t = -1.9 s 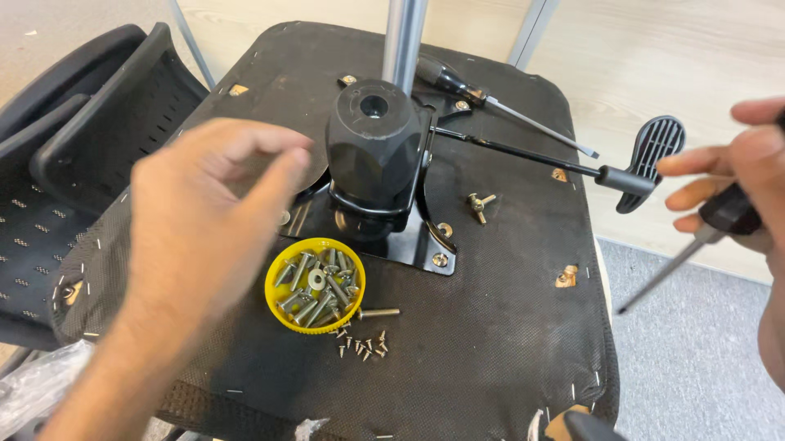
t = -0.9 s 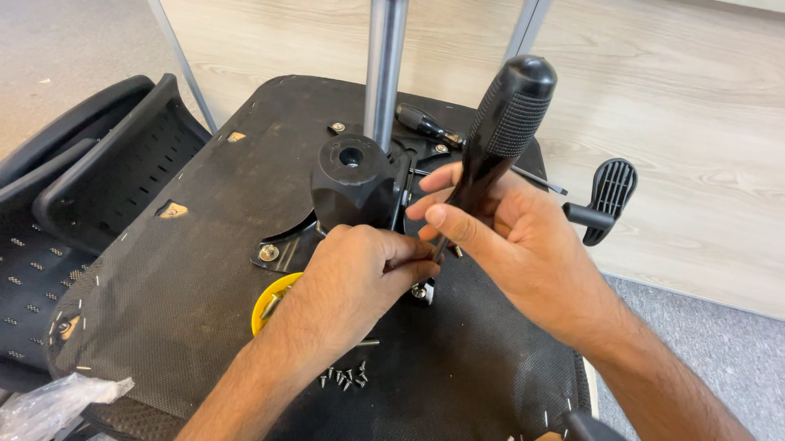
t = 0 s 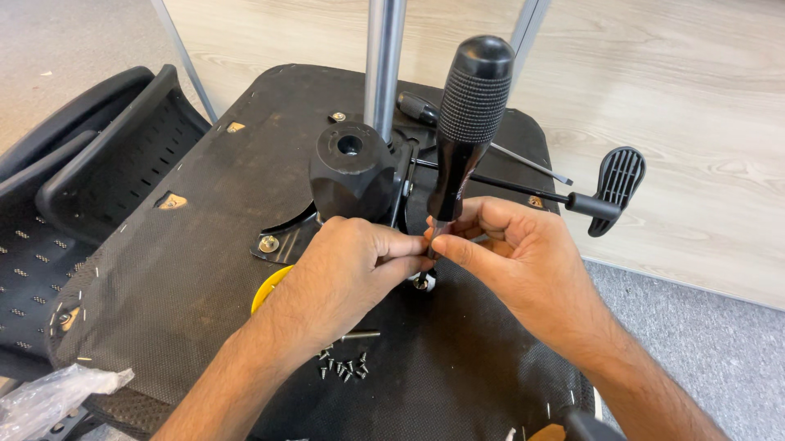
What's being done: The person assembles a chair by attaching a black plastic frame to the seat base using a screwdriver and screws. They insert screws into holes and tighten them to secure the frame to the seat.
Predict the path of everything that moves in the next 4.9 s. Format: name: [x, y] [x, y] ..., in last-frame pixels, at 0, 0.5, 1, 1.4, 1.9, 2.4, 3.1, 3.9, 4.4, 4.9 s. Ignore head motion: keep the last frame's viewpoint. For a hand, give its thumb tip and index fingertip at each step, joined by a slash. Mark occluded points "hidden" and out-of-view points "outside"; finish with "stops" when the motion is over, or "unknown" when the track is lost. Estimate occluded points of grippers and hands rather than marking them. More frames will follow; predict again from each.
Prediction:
large black-handled screwdriver: [464, 147] [475, 156] [489, 151] [499, 158] [513, 159] [511, 164] [482, 163] [477, 150] [479, 144] [483, 138]
left hand: [425, 266]/[428, 259] [426, 270]/[429, 269] [427, 276]/[421, 274] [432, 275]/[426, 264] [435, 270]/[429, 258] [436, 271]/[437, 257] [422, 283]/[421, 264] [426, 286]/[411, 276] [422, 276]/[404, 272] [433, 274]/[427, 262]
right hand: [443, 242]/[431, 224] [431, 249]/[429, 242] [439, 247]/[433, 236] [444, 231]/[451, 203] [461, 237]/[441, 206] [449, 239]/[453, 213] [449, 242]/[443, 198] [439, 237]/[440, 200] [442, 231]/[442, 198] [457, 225]/[446, 180]

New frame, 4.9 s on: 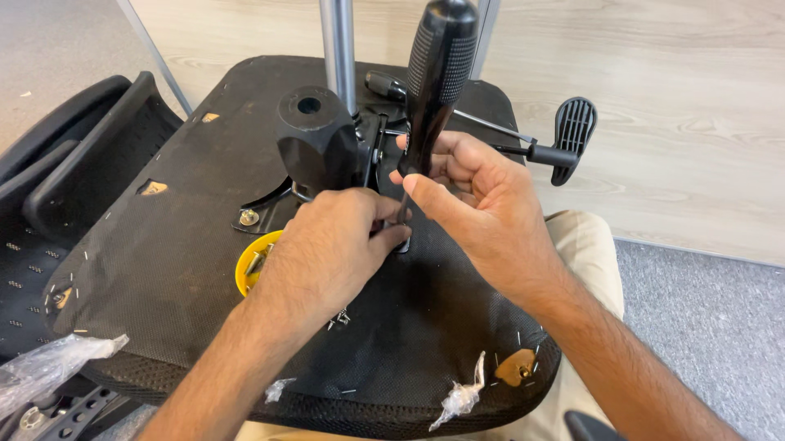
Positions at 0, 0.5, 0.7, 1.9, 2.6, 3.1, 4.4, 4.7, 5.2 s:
large black-handled screwdriver: [433, 98] [437, 94] [442, 99] [407, 106] [419, 93] [415, 94] [475, 94] [474, 99] [472, 100]
black padded chair seat with mounting plate: [319, 224] [319, 224] [319, 224] [319, 224] [319, 224] [319, 224] [344, 218] [351, 221] [357, 224]
left hand: [403, 236]/[398, 227] [408, 212]/[398, 208] [409, 213]/[403, 204] [399, 249]/[378, 228] [395, 247]/[380, 232] [393, 232]/[381, 227] [203, 172]/[173, 166] [208, 173]/[170, 159] [215, 170]/[181, 159]
right hand: [415, 182]/[405, 143] [403, 189]/[402, 175] [403, 192]/[400, 177] [390, 208]/[396, 202] [400, 198]/[391, 190] [393, 210]/[390, 194] [409, 202]/[409, 188] [414, 204]/[414, 191] [415, 204]/[416, 189]

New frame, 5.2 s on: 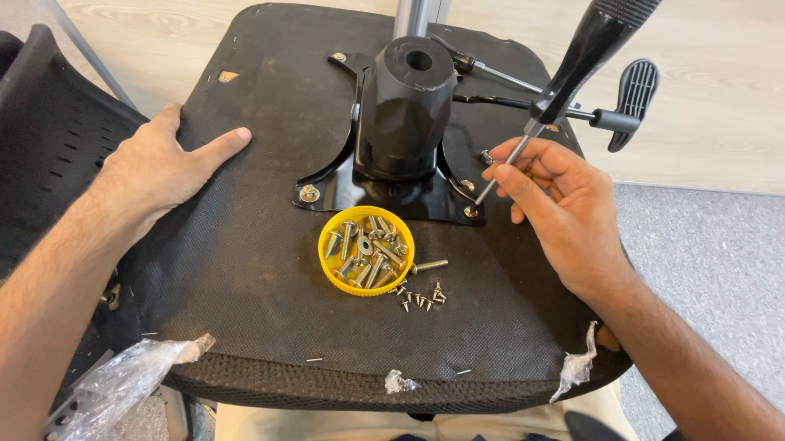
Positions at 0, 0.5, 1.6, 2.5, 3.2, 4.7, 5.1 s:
large black-handled screwdriver: [581, 59] [569, 72] [565, 69] [544, 79] [576, 47] [598, 25] [589, 23]
left hand: [239, 137]/[184, 125] [243, 130]/[202, 117] [239, 127]/[188, 118] [297, 103]/[290, 79] [554, 142]/[520, 108] [571, 145]/[565, 98] [545, 153]/[541, 132]
right hand: [503, 172]/[496, 157] [498, 164]/[491, 147] [489, 168]/[485, 153] [490, 183]/[494, 179] [510, 190]/[511, 181] [521, 171]/[513, 163] [515, 175]/[506, 166]

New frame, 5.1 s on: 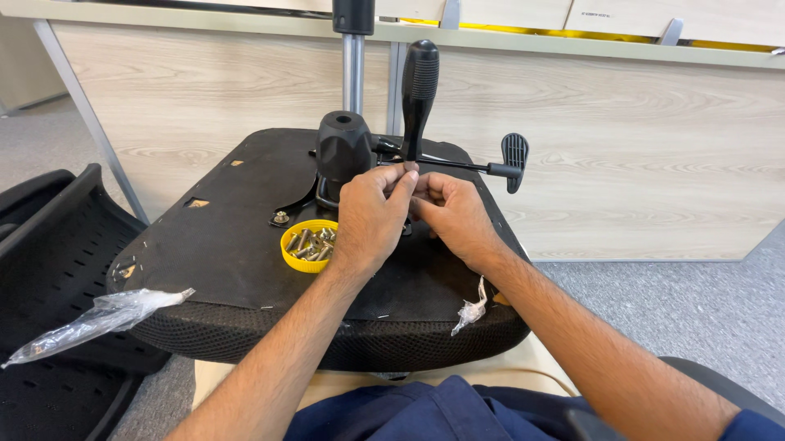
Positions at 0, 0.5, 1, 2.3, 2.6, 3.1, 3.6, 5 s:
right hand: [406, 198]/[405, 197] [404, 201]/[403, 202] [406, 201]/[400, 197] [402, 206]/[400, 206] [402, 203]/[394, 208] [402, 208]/[405, 211] [402, 212]/[401, 208] [403, 219]/[402, 217]

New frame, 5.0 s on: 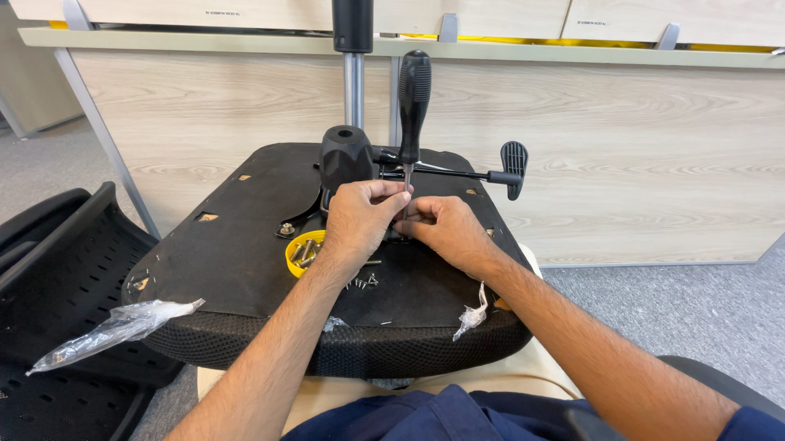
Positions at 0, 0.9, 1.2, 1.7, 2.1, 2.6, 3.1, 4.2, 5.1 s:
large black-handled screwdriver: [412, 119] [391, 119] [399, 116] [414, 118] [390, 117] [396, 117] [407, 119] [423, 119] [411, 119]

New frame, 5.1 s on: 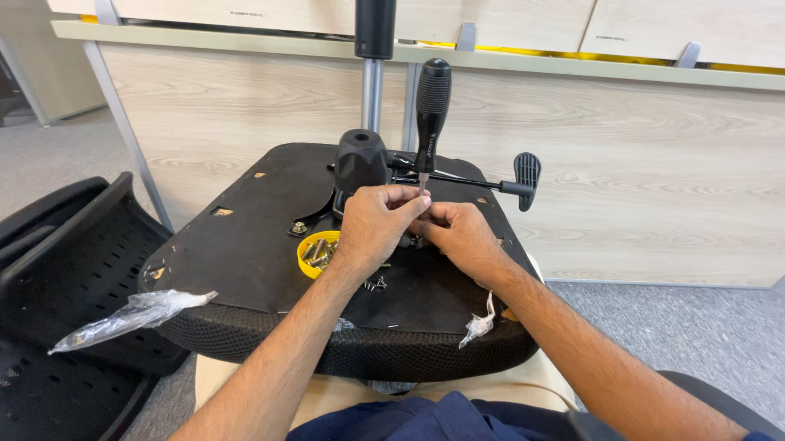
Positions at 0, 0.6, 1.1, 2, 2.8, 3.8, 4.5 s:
large black-handled screwdriver: [430, 125] [417, 124] [421, 125] [421, 127] [404, 138] [418, 143] [437, 152]
left hand: [424, 200]/[422, 197] [421, 199]/[416, 195] [420, 200]/[414, 198] [416, 205]/[409, 205] [398, 202]/[402, 196] [395, 201]/[399, 197] [398, 208]/[397, 202]
right hand: [412, 224]/[409, 227] [413, 223]/[410, 219] [411, 223]/[411, 222] [400, 225]/[402, 226] [402, 229]/[399, 226] [401, 232]/[395, 229] [399, 239]/[393, 233]

